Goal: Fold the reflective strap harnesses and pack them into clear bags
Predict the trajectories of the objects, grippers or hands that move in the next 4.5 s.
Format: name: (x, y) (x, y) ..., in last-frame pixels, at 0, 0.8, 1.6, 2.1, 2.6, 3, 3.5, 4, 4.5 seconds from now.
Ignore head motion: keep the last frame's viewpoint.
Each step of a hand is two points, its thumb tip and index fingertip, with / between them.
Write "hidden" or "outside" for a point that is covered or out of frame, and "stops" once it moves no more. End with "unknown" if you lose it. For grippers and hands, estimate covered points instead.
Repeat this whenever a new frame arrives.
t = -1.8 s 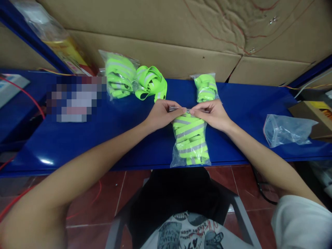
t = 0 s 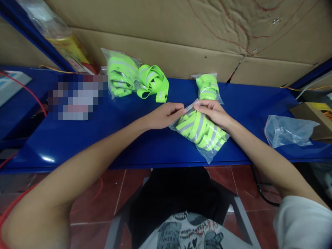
clear bag with folded neon harness: (201, 130) (202, 129) (199, 129) (199, 130) (192, 123) (188, 112) (189, 100) (184, 91) (186, 84)
left hand: (192, 113)/(176, 118) (190, 112)/(179, 118) (188, 108)/(175, 117) (187, 108)/(175, 116) (186, 98)/(174, 110) (175, 88)/(171, 92) (189, 120)/(190, 108) (179, 107)/(177, 108) (162, 91)/(161, 77)
right hand: (192, 108)/(190, 109) (193, 106)/(189, 107) (192, 113)/(186, 109) (191, 112)/(186, 110) (194, 115)/(189, 115) (193, 119)/(189, 96) (189, 114)/(197, 92) (185, 124)/(182, 108) (180, 118)/(180, 96)

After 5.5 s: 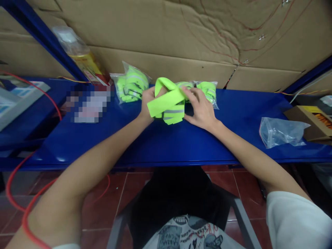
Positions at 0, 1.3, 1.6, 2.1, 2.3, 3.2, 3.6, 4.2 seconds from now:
neon reflective harness with black buckle: (169, 101) hidden (213, 100) (219, 91) (219, 90) (215, 107) (214, 106) (198, 138)
left hand: (167, 83)/(165, 96) (174, 106)/(178, 96) (182, 105)/(183, 105) (195, 134)/(200, 113) (198, 135)/(200, 114) (171, 123)/(184, 125) (182, 127)/(176, 125) (171, 125)/(170, 116)

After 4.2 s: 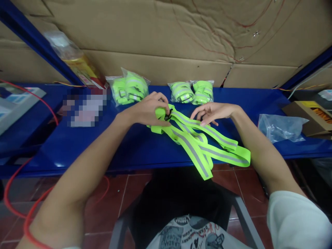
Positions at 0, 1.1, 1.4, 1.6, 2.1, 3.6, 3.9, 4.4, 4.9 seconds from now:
neon reflective harness with black buckle: (195, 138) (171, 130) (183, 118) (185, 118) (185, 116) (182, 111) (185, 112) (175, 111) (178, 110)
left hand: (168, 126)/(167, 117) (174, 117)/(172, 95) (178, 118)/(175, 112) (182, 109)/(178, 112) (169, 87)/(173, 89) (168, 106)/(167, 92) (179, 115)/(179, 111) (142, 83)/(154, 84) unknown
right hand: (202, 126)/(190, 120) (179, 113)/(181, 103) (196, 91)/(199, 86) (202, 87)/(205, 83) (202, 86)/(205, 84) (210, 81)/(212, 79) (205, 83)/(206, 81) (205, 83)/(207, 87) (222, 73)/(221, 79)

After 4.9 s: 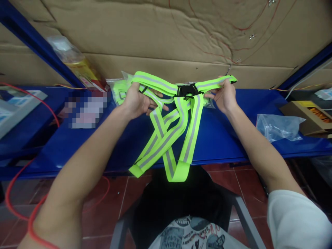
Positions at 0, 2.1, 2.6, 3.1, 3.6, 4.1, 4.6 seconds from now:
neon reflective harness with black buckle: (177, 111) (237, 8) (295, 47) (249, 40) (234, 44) (227, 46) (174, 74)

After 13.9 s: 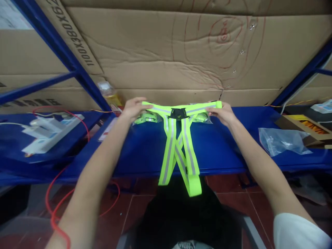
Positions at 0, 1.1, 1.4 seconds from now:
neon reflective harness with black buckle: (179, 131) (186, 144) (185, 147)
left hand: (155, 105)/(147, 98) (164, 115)/(162, 106) (170, 114)/(164, 108)
right hand: (203, 109)/(210, 103) (201, 114)/(207, 120) unknown

